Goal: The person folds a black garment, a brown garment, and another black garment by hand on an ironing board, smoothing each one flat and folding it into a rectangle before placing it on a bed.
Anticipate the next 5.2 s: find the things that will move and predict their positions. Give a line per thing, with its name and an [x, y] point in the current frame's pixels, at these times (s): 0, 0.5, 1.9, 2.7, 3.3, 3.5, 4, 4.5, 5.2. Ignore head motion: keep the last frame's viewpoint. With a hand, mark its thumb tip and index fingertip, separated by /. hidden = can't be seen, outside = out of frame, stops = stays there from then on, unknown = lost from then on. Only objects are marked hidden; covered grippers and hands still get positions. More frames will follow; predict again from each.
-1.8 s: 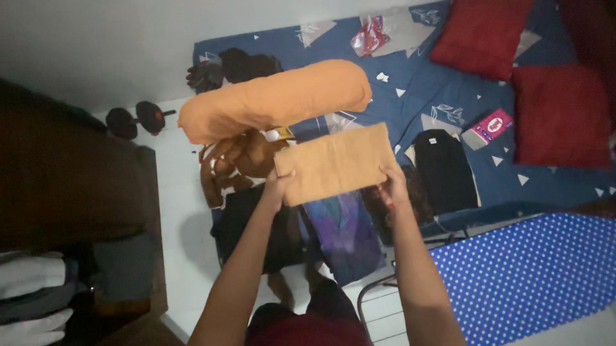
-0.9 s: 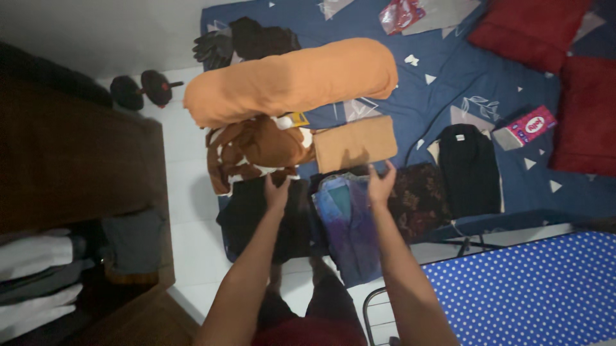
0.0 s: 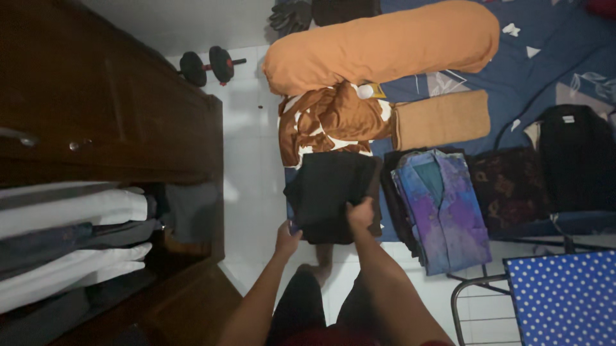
black trousers: [330, 197] [325, 199] outside outside outside outside outside outside outside
left hand: [303, 229]/[298, 219] [307, 212]/[292, 200] outside outside outside outside outside outside outside
right hand: [347, 205]/[365, 199] [336, 203]/[344, 203] outside outside outside outside outside outside outside

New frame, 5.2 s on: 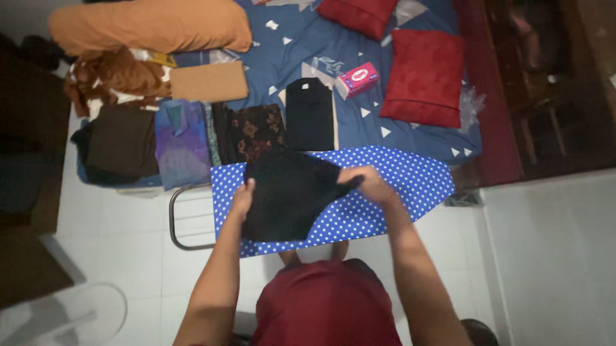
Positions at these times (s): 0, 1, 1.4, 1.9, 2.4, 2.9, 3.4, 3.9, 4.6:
black trousers: [287, 194] [317, 196] [319, 191] [355, 191] [354, 191] [336, 194] [316, 192] [297, 190] [300, 190]
left hand: [257, 181]/[254, 184] [282, 201]/[268, 201] [316, 187]/[312, 172] [271, 195]/[254, 194] [229, 214]/[210, 208] [234, 199]/[221, 182] [214, 184]/[202, 181] [195, 180]/[186, 176] [204, 185]/[190, 183]
right hand: [349, 179]/[345, 184] [283, 232]/[281, 195] [314, 185]/[316, 174] [449, 169]/[451, 160] [465, 159]/[470, 155] [314, 192]/[314, 180] [281, 192]/[286, 174] [202, 174]/[201, 168] [203, 169]/[202, 163]

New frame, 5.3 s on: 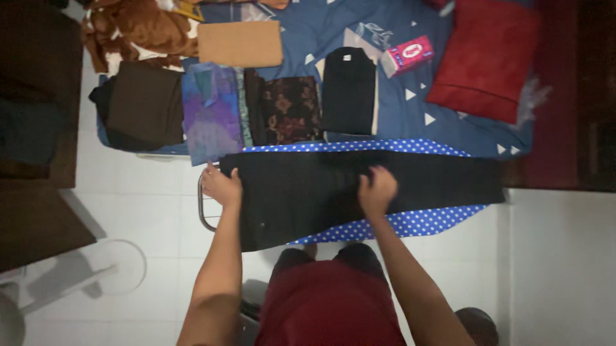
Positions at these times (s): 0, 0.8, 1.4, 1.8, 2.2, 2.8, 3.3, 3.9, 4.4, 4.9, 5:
black trousers: [351, 190] [381, 191] [387, 192] [382, 192] [360, 196] [355, 195] [350, 192] [355, 194] [372, 198] [342, 194] [337, 194]
left hand: [236, 171]/[211, 165] [400, 214]/[392, 188] [406, 226]/[390, 196] [430, 218]/[411, 189] [407, 193]/[390, 187] [413, 201]/[395, 192] [395, 198]/[383, 187] [406, 210]/[401, 188] [430, 211]/[417, 188] [366, 189]/[343, 184] [363, 194]/[343, 181]
right hand: [362, 176]/[373, 169] [505, 183]/[490, 176] [517, 184]/[509, 174] [489, 179]/[487, 176] [432, 221]/[433, 199] [451, 193]/[463, 184] [444, 184]/[453, 176] [449, 183]/[450, 180] [487, 180]/[493, 175] [381, 206]/[388, 189] [396, 196]/[407, 183]

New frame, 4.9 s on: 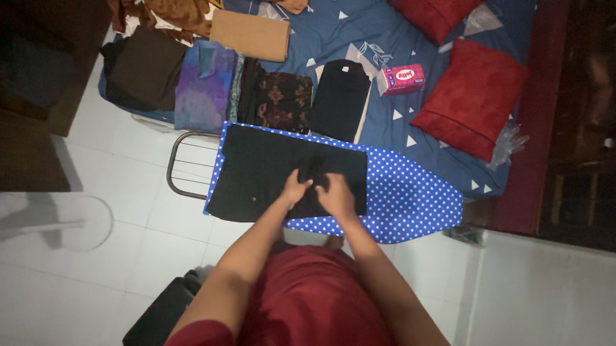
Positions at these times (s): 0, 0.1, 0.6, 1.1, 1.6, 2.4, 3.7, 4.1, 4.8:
black trousers: [287, 174] [284, 174] [286, 179] [263, 172] [240, 166] [239, 169] [220, 177] [158, 142] [113, 62]
left hand: [313, 176]/[297, 170] [311, 182]/[297, 167] [311, 180]/[296, 162] [289, 184]/[284, 172] [200, 153]/[217, 166] [213, 168]/[195, 160] [195, 177]/[190, 156] [121, 138]/[110, 117] [69, 57]/[61, 36]
right hand: [317, 189]/[327, 174] [335, 185]/[348, 174] [348, 183]/[356, 177] [311, 167]/[320, 162] [206, 162]/[219, 157] [257, 171]/[265, 166] [242, 177]/[249, 156] [188, 143]/[195, 122] [133, 63]/[140, 42]

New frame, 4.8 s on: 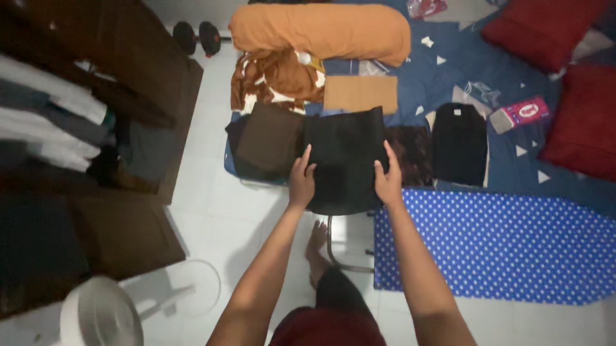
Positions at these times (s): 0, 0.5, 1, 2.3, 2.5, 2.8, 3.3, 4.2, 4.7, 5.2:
black trousers: [345, 161] [340, 156] [332, 155] stops
dark brown garment: [270, 139] [270, 139] [270, 139] [271, 144] [258, 143] [239, 150] [339, 235] [410, 246] [429, 244] [469, 262]
left hand: [313, 164]/[309, 146] [334, 180]/[332, 161] [305, 170]/[308, 150] [238, 155]/[234, 140] [223, 124]/[218, 110] [229, 112]/[244, 105] [302, 247]/[328, 233] [420, 268]/[426, 235] [461, 260]/[453, 235] [521, 258]/[519, 231]
right hand: [376, 162]/[385, 143] [334, 173]/[344, 156] [310, 167]/[325, 150] [256, 139]/[263, 132] [235, 142]/[235, 130] [234, 162]/[221, 154] [322, 267]/[313, 261] [434, 271]/[447, 259] [473, 248]/[487, 239] [527, 253]/[532, 233]

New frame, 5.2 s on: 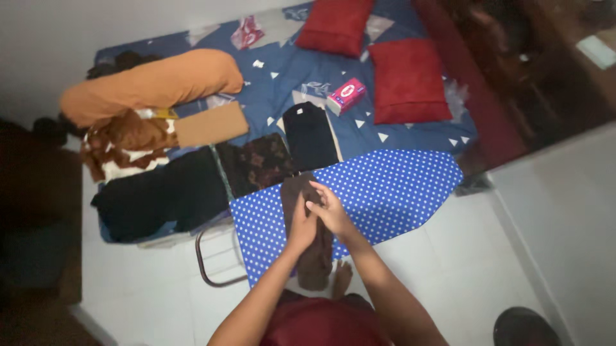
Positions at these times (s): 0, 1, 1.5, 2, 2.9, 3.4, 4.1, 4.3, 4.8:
dark brown garment: [310, 231] [330, 213] [318, 218] [310, 223] [333, 192] [327, 201] [316, 205] stops
left hand: [316, 208]/[305, 186] [304, 206]/[302, 200] [300, 220]/[293, 206] [300, 210]/[302, 199] [321, 206]/[301, 193] [299, 206]/[296, 186] [309, 176]/[305, 172] [312, 182]/[308, 176] [311, 187]/[302, 175]
right hand: [309, 202]/[310, 183] [346, 187]/[349, 169] [325, 213]/[304, 198] [316, 208]/[302, 197] [360, 138]/[355, 127] [356, 173]/[347, 170] [336, 181]/[312, 172] [332, 188]/[308, 184] [333, 197]/[310, 199]

